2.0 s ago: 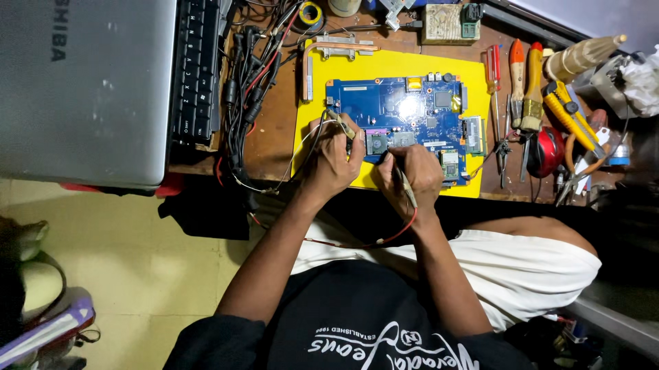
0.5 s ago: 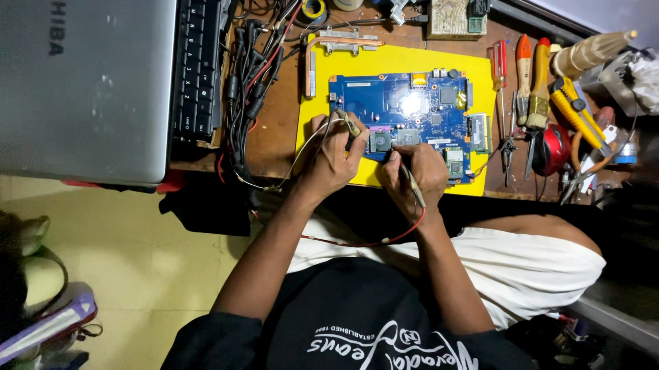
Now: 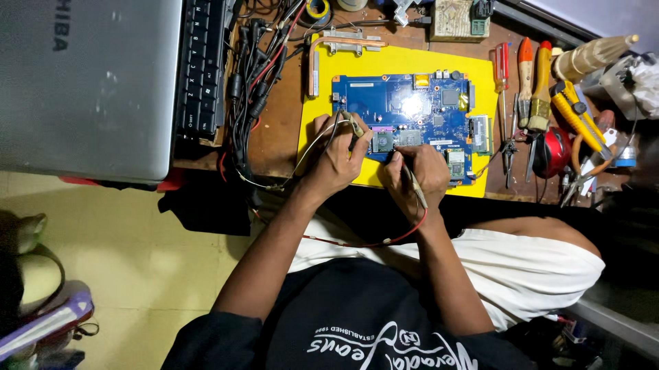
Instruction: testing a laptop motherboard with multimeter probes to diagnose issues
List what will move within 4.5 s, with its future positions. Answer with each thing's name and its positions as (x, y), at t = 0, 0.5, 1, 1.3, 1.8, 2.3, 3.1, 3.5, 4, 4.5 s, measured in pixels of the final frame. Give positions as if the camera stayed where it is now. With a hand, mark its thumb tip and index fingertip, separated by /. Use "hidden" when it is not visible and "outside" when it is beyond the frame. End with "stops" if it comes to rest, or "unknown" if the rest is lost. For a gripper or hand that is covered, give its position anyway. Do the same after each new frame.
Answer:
multimeter probe with red lead: (415, 185) (413, 185) (413, 185) (417, 189) (417, 188) (417, 188) (409, 192) (410, 193) (413, 192) (401, 188)

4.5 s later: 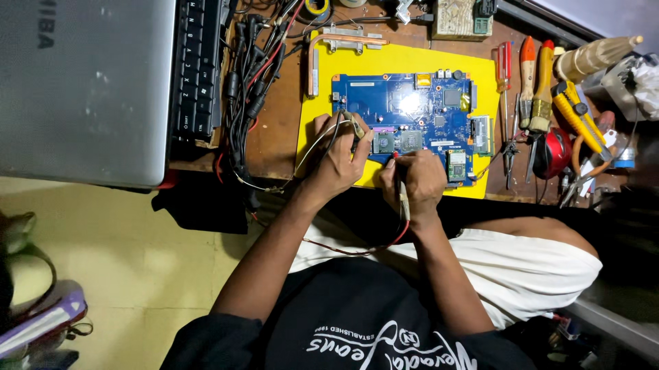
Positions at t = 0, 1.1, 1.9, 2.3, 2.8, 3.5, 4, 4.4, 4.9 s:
multimeter probe with red lead: (403, 191) (401, 190) (423, 186) (421, 186) (421, 186) (422, 188) (418, 187) (433, 184) (464, 163)
multimeter probe with black and white lead: (354, 124) (354, 125) (354, 126) (353, 126) (354, 125) (353, 125) (353, 126) (352, 122) (321, 131)
left hand: (375, 136)/(369, 130) (372, 135)/(366, 141) (374, 134)/(367, 138) (373, 135)/(367, 143) (373, 136)/(366, 143) (373, 133)/(367, 141) (373, 133)/(367, 141) (371, 132)/(365, 141) (341, 125)/(343, 130)
right hand: (390, 158)/(395, 161) (391, 156)/(393, 160) (404, 155)/(408, 161) (404, 155)/(407, 162) (404, 156)/(406, 163) (404, 157)/(407, 163) (397, 155)/(403, 164) (413, 158)/(416, 161) (460, 139)/(478, 134)

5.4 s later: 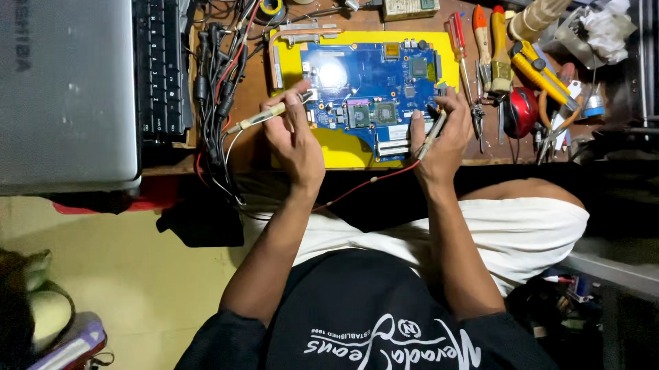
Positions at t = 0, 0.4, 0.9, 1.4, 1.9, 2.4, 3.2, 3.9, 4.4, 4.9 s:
multimeter probe with red lead: (432, 134) (448, 147) (460, 153) (458, 153) (456, 155) (454, 158) (452, 151) (447, 150) (440, 159) (437, 162)
multimeter probe with black and white lead: (264, 115) (280, 134) (273, 113) (278, 114) (279, 117) (278, 119) (275, 120) (278, 119) (274, 127) (274, 131)
left hand: (293, 101)/(299, 99) (309, 108)/(314, 102) (306, 90)/(313, 88) (308, 94)/(315, 91) (311, 98)/(316, 92) (305, 101)/(312, 98) (306, 104)/(310, 97) (309, 101)/(307, 88) (302, 107)/(310, 103) (301, 112)/(311, 108)
right hand: (415, 113)/(436, 104) (430, 118)/(443, 107) (440, 125)/(456, 116) (442, 124)/(452, 118) (439, 124)/(451, 118) (439, 123)/(450, 120) (434, 123)/(441, 117) (426, 122)/(437, 117) (418, 123)/(441, 119) (420, 124)/(439, 123)

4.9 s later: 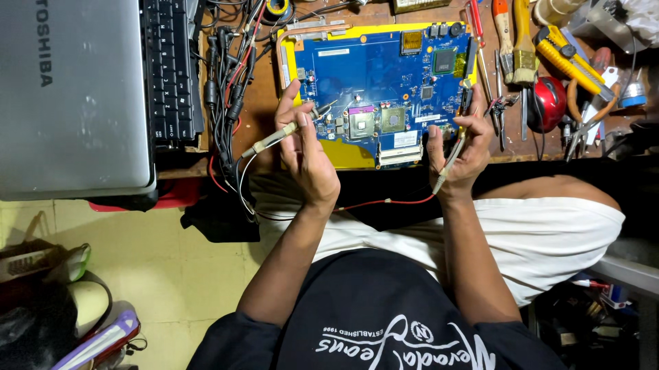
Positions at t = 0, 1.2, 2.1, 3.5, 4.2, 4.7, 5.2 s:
blue laptop motherboard: (384, 95) (376, 102) stops
multimeter probe with red lead: (450, 160) (449, 152) (443, 150) (419, 169) stops
multimeter probe with black and white lead: (278, 135) (283, 125) (301, 127) (290, 124) (291, 125) (283, 126) (281, 127)
left hand: (305, 114)/(315, 110) (308, 108)/(315, 104) (325, 116)/(329, 112) (317, 119)/(322, 120) (318, 118)/(323, 120) (310, 119)/(317, 119) (307, 120)/(312, 119)
right hand: (431, 121)/(452, 120) (427, 121)/(445, 114) (422, 118)/(440, 113) (375, 169)/(406, 134) stops

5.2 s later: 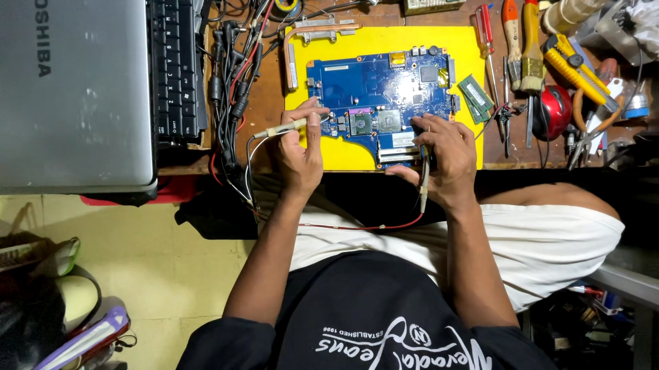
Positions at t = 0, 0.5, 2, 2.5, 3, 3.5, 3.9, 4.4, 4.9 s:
blue laptop motherboard: (383, 105) (383, 105) (381, 105) (390, 92) (375, 107) stops
multimeter probe with red lead: (425, 177) (424, 176) (453, 142) (488, 139) (461, 144) (466, 150) (497, 141) (457, 128) (457, 125)
multimeter probe with black and white lead: (288, 126) (289, 127) (264, 103) (247, 112) (259, 111) (276, 119) (362, 101) (391, 97) (399, 99)
left hand: (315, 120)/(320, 119) (316, 120)/(323, 119) (290, 96)/(298, 97) (271, 97)/(286, 95) (282, 93)/(293, 97) (300, 110)/(308, 110) (390, 94)/(394, 90) (415, 106)/(417, 98) (415, 110)/(419, 104)
right hand: (381, 169)/(413, 141) (381, 166)/(413, 141) (450, 108)/(462, 113) (476, 104)/(488, 101) (450, 115)/(462, 111) (468, 119)/(471, 121) (478, 97)/(457, 80) (428, 105)/(433, 101) (428, 104)/(433, 102)

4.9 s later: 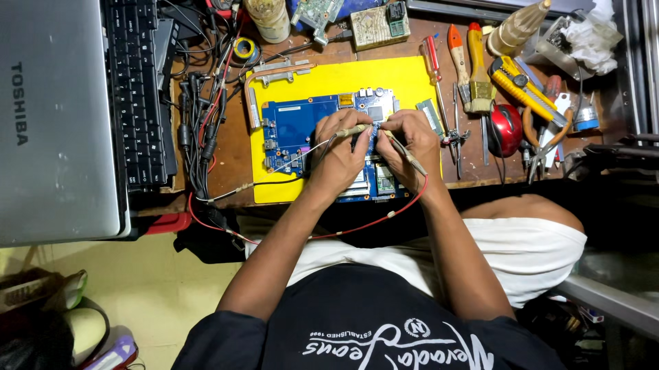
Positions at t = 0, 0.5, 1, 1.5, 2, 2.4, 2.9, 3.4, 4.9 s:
multimeter probe with red lead: (406, 152) (405, 154) (405, 153) (398, 146) (396, 145) (398, 143) (399, 143) (399, 144) (442, 142)
multimeter probe with black and white lead: (351, 131) (354, 132) (351, 131) (325, 116) (330, 120) (331, 120) (332, 113) (328, 112) (335, 145)
left hand: (368, 140)/(371, 134) (369, 139)/(374, 135) (368, 138)/(372, 135) (346, 116)/(348, 112) (353, 121)/(355, 119) (353, 123)/(356, 121) (351, 116)/(352, 113) (348, 117)/(349, 116) (358, 142)/(362, 139)
right hand: (377, 135)/(382, 132) (376, 133)/(380, 130) (376, 133)/(379, 130) (379, 133)/(379, 120) (374, 130)/(373, 125) (376, 129)/(374, 125) (377, 128)/(375, 125) (376, 131)/(375, 126) (435, 127)/(426, 110)

